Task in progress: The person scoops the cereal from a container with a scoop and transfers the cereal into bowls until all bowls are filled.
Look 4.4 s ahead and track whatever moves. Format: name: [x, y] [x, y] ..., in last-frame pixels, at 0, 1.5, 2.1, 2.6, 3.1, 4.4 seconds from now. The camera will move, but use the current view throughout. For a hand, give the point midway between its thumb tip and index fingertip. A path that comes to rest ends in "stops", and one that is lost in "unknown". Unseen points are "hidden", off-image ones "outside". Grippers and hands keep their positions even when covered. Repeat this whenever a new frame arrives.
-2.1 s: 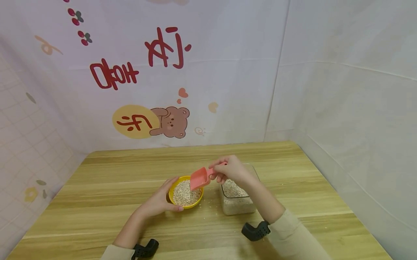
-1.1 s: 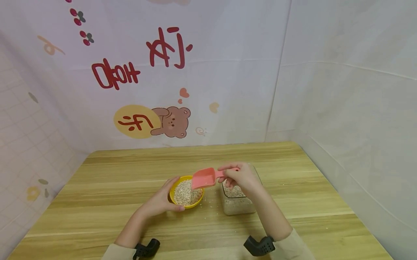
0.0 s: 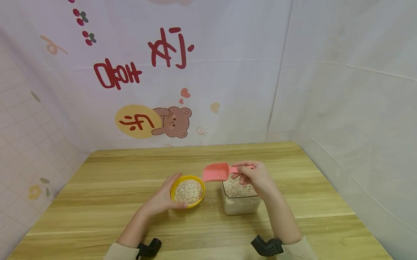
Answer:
pink plastic scoop: [220, 172] [243, 170] [243, 175] [241, 177] [237, 179] [234, 178]
left hand: [185, 189] [217, 182] unknown
right hand: [235, 169] [257, 167] [255, 170] [251, 173] [245, 175] [242, 173]

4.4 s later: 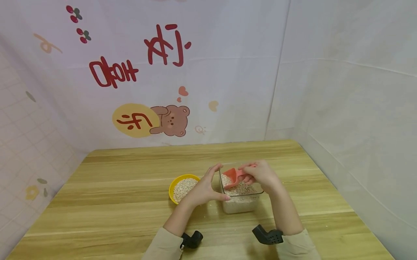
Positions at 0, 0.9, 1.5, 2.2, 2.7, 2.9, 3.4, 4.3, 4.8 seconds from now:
pink plastic scoop: [233, 177] [237, 174] [240, 172] [239, 171] [236, 169] [233, 170] [226, 171] [213, 174] [207, 176]
left hand: [227, 181] [227, 180] [225, 180] [215, 180] [205, 182] [200, 183] [188, 185] [179, 189] [179, 191]
right hand: [241, 171] [251, 168] [253, 167] [253, 167] [249, 166] [247, 166] [239, 168] [225, 170] [219, 170]

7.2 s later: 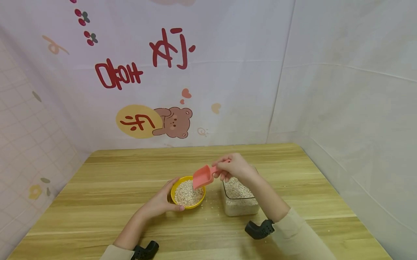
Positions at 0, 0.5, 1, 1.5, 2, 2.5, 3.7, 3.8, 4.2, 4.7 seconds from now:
pink plastic scoop: [206, 176] [209, 176] [215, 176] [223, 175] [231, 173] [243, 172] [251, 184] [251, 185] [250, 186] [247, 187]
right hand: [215, 168] [221, 169] [229, 170] [238, 172] [247, 170] [258, 169] [264, 177] [264, 177] [263, 180] [258, 181]

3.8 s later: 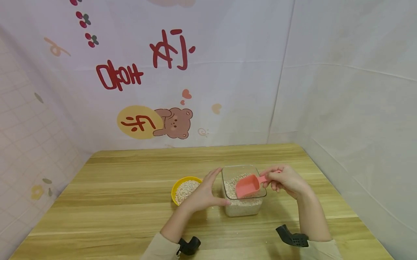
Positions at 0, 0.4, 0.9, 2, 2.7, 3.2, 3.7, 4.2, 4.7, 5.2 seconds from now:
pink plastic scoop: [251, 185] [250, 186] [247, 188] [240, 186] [243, 181] [245, 178] [243, 176] [237, 175] [229, 176] [222, 177]
right hand: [264, 177] [263, 180] [258, 181] [251, 179] [255, 176] [258, 174] [257, 172] [250, 172] [242, 173] [236, 175]

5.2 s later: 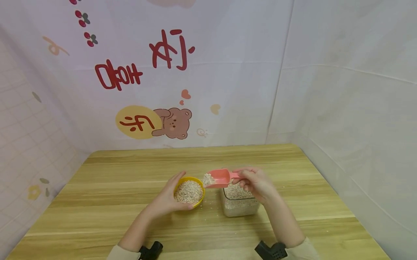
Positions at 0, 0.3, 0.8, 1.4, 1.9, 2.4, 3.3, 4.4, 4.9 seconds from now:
pink plastic scoop: [221, 178] [217, 178] [211, 177] [204, 178] [203, 176] [205, 174] [205, 176] [220, 173] [231, 171]
left hand: [190, 189] [186, 190] [183, 191] [182, 193] [182, 193] [183, 193] [183, 193] [189, 187] [196, 185]
right hand: [235, 175] [230, 174] [223, 171] [215, 170] [210, 168] [210, 166] [216, 168] [236, 170] [247, 168]

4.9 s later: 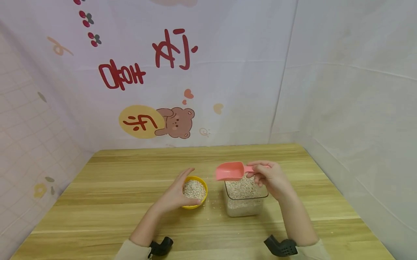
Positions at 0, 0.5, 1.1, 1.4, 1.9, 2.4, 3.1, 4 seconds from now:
pink plastic scoop: [234, 171] [246, 171] [255, 176] [256, 177] [255, 180] [254, 184] [245, 189] [238, 187]
left hand: [198, 185] [211, 184] [224, 183] [227, 183] [231, 182] stops
right hand: [250, 168] [261, 168] [269, 170] [270, 172] [269, 175] [265, 177] [252, 181] [246, 180]

